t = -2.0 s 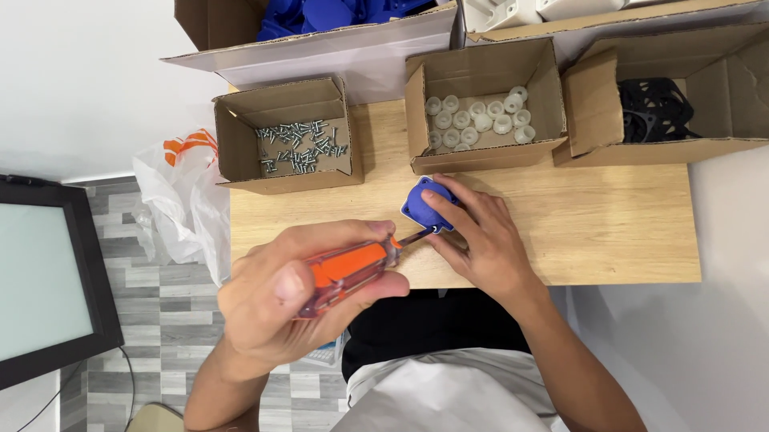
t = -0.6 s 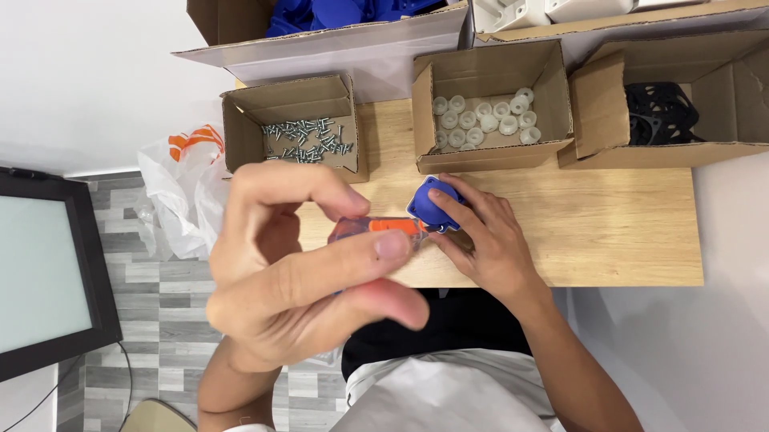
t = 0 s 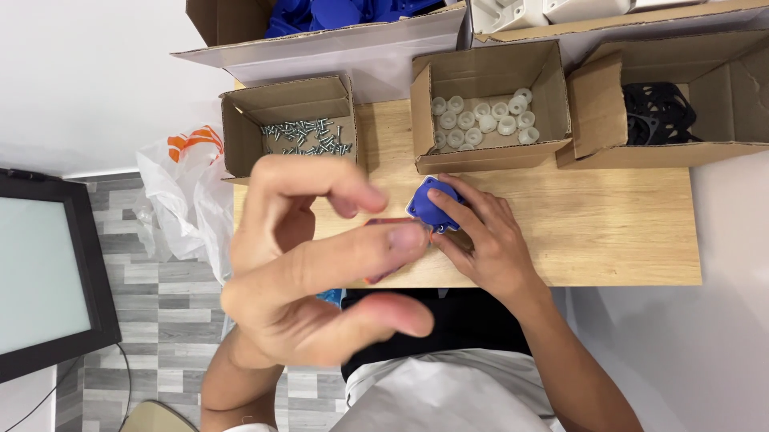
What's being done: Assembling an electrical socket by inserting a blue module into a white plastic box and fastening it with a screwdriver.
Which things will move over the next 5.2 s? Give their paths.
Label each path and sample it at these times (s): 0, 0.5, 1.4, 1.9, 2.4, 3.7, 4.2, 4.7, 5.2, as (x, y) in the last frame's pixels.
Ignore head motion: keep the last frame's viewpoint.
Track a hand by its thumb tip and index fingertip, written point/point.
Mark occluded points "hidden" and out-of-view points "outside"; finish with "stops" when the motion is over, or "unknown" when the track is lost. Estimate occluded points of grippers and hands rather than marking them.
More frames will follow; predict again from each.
orange-handled screwdriver: (390, 240) (401, 257) (400, 256) (406, 247) (415, 241) (400, 246) (402, 246) (405, 226) (415, 224)
left hand: (421, 314)/(406, 233) (350, 275)/(418, 227) (415, 277)/(398, 225) (429, 308)/(405, 212) (362, 245)/(415, 206) (423, 277)/(399, 218) (414, 262)/(405, 220) (365, 220)/(411, 177) (422, 233)/(407, 193)

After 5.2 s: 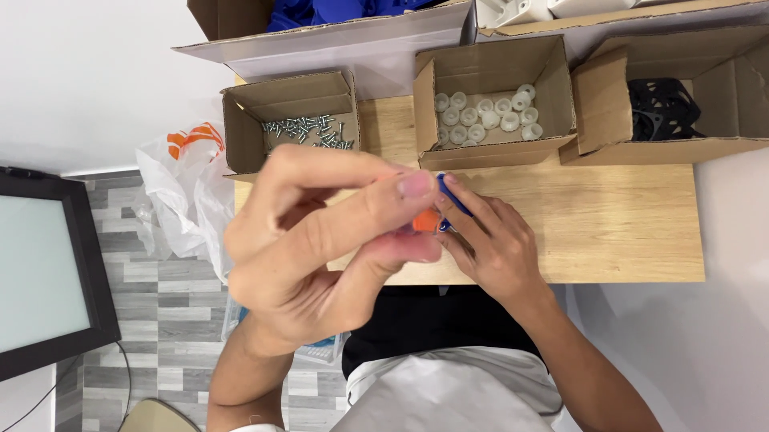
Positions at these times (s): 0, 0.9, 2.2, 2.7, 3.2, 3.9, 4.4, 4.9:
orange-handled screwdriver: (423, 220) (438, 253) (437, 222) (384, 258) (223, 246) (287, 261) (285, 266) (206, 325)
blue and white socket: (446, 204) hidden (447, 216) (453, 218) (444, 206) stops
small silver screw: hidden hidden hidden hidden (372, 329) (370, 358) (384, 378) (372, 383)
left hand: (429, 229)/(415, 188) (407, 253)/(475, 201) (418, 228)/(462, 157) (423, 276)/(338, 214) (165, 231)/(102, 174) (234, 223)/(249, 183) (217, 228)/(230, 174) outside/(198, 302)
right hand: (435, 226)/(437, 195) (459, 226)/(461, 224) (434, 227)/(445, 205) (431, 241)/(449, 183) (452, 242)/(462, 190) (352, 206)/(379, 205) (351, 214)/(388, 214) (433, 264)/(455, 205)

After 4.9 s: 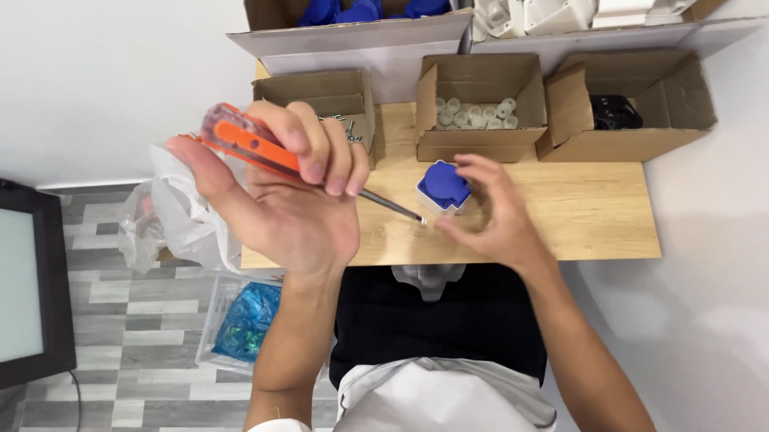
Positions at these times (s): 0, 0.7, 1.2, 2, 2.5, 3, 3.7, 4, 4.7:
orange-handled screwdriver: (306, 172) (410, 125) (498, 110) (516, 96) (501, 118) (489, 112) (482, 119) (485, 127) (477, 128)
small silver screw: (424, 223) (464, 173) (493, 136) (521, 126) (513, 132) (505, 131) (501, 146) (499, 149) hidden
left hand: (173, 152)/(302, 153) (368, 110)/(430, 152) (484, 83)/(526, 77) (511, 87)/(542, 64) (478, 98)/(521, 99) (465, 93)/(504, 91) (492, 117)/(502, 89) (482, 135)/(504, 95) (495, 139)/(496, 92)
right hand: (437, 226)/(457, 171) (439, 213)/(445, 170) (443, 211)/(451, 176) (441, 214)/(450, 175) (442, 214)/(449, 178) (440, 212)/(450, 169) (443, 211)/(452, 165) stops

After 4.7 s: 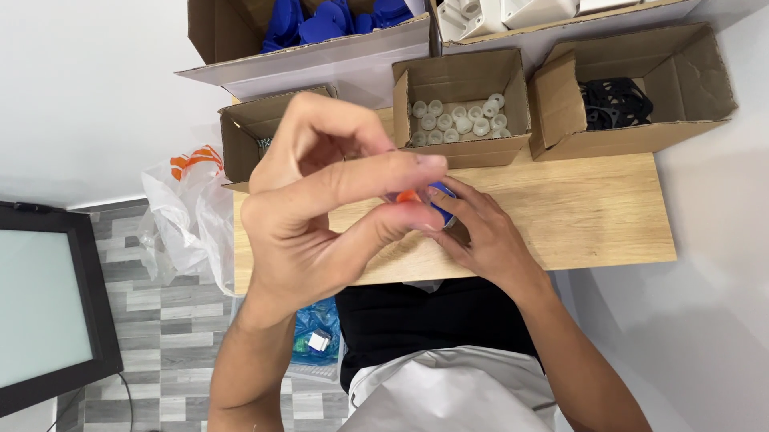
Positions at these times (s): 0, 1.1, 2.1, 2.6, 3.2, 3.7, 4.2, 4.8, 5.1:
orange-handled screwdriver: (408, 198) (423, 193) (414, 194) (424, 175) (428, 189) (419, 184) (422, 179) (421, 189) (439, 191)
blue and white socket: (440, 204) (442, 196) (441, 211) (442, 210) (442, 207) (433, 206) (438, 210) (436, 211) (421, 207)
left hand: (432, 205)/(424, 157) (452, 206)/(441, 151) (413, 179)/(449, 163) (455, 208)/(455, 178) (449, 198)/(446, 156) (455, 203)/(444, 154) (423, 189)/(443, 143) (409, 191)/(441, 157) (461, 199)/(462, 147)

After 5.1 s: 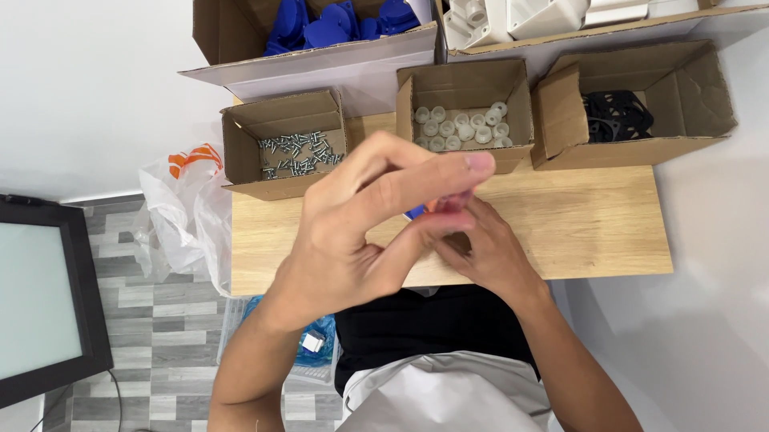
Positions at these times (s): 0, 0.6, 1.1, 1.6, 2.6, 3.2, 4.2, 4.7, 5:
orange-handled screwdriver: (447, 202) (454, 198) (450, 199) (453, 213) (463, 237) (468, 212) (481, 232) (131, 176) (160, 155)
left hand: (469, 209)/(473, 159) (447, 197)/(481, 149) (470, 217)/(470, 152) (483, 236)/(480, 165) (406, 219)/(498, 205) (432, 221)/(523, 173) (433, 234)/(525, 199) (208, 161)/outside (212, 148)/(51, 147)
right hand: (434, 237)/(440, 204) (433, 237)/(436, 210) (434, 238)/(437, 204) (440, 239)/(439, 201) (431, 234)/(436, 217) (437, 246)/(449, 247) (433, 234)/(437, 223) (431, 243)/(426, 204) (432, 244)/(426, 202)

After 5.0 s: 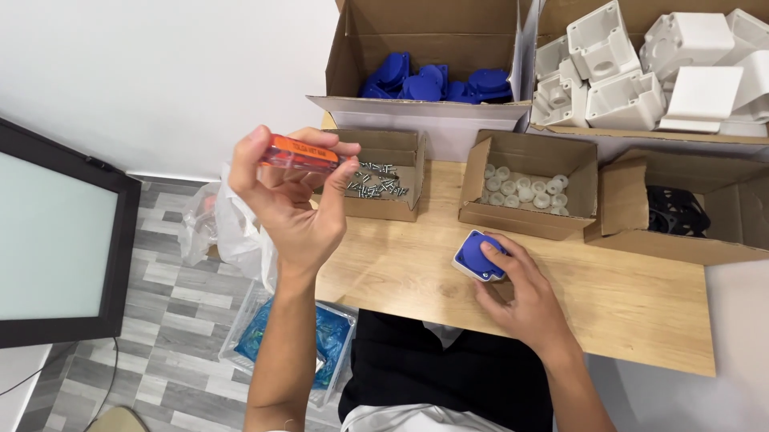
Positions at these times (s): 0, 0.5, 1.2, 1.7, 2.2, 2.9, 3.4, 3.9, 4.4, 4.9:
orange-handled screwdriver: (322, 158) (368, 154) (327, 167) (365, 299) (385, 367) (372, 300) (383, 294) (382, 300) (374, 302) (372, 306)
small silver screw: hidden hidden (397, 164) (489, 283) (485, 378) (508, 288) (518, 320) (498, 322) (493, 325) (487, 326)
left hand: (350, 161)/(270, 137) (389, 164)/(352, 131) (346, 166)/(264, 154) (372, 301)/(258, 307) (382, 366)/(301, 350) (356, 298)/(286, 273) (365, 288)/(299, 265) (363, 297)/(296, 275) (358, 298)/(289, 278) (354, 301)/(284, 285)
right hand: (479, 287)/(485, 247) (476, 285)/(483, 247) (475, 284)/(482, 246) (486, 314)/(513, 280) (485, 374)/(485, 358) (520, 321)/(521, 305) (520, 327)/(526, 325) (497, 329)/(510, 325) (489, 332)/(500, 323) (484, 328)/(489, 325)

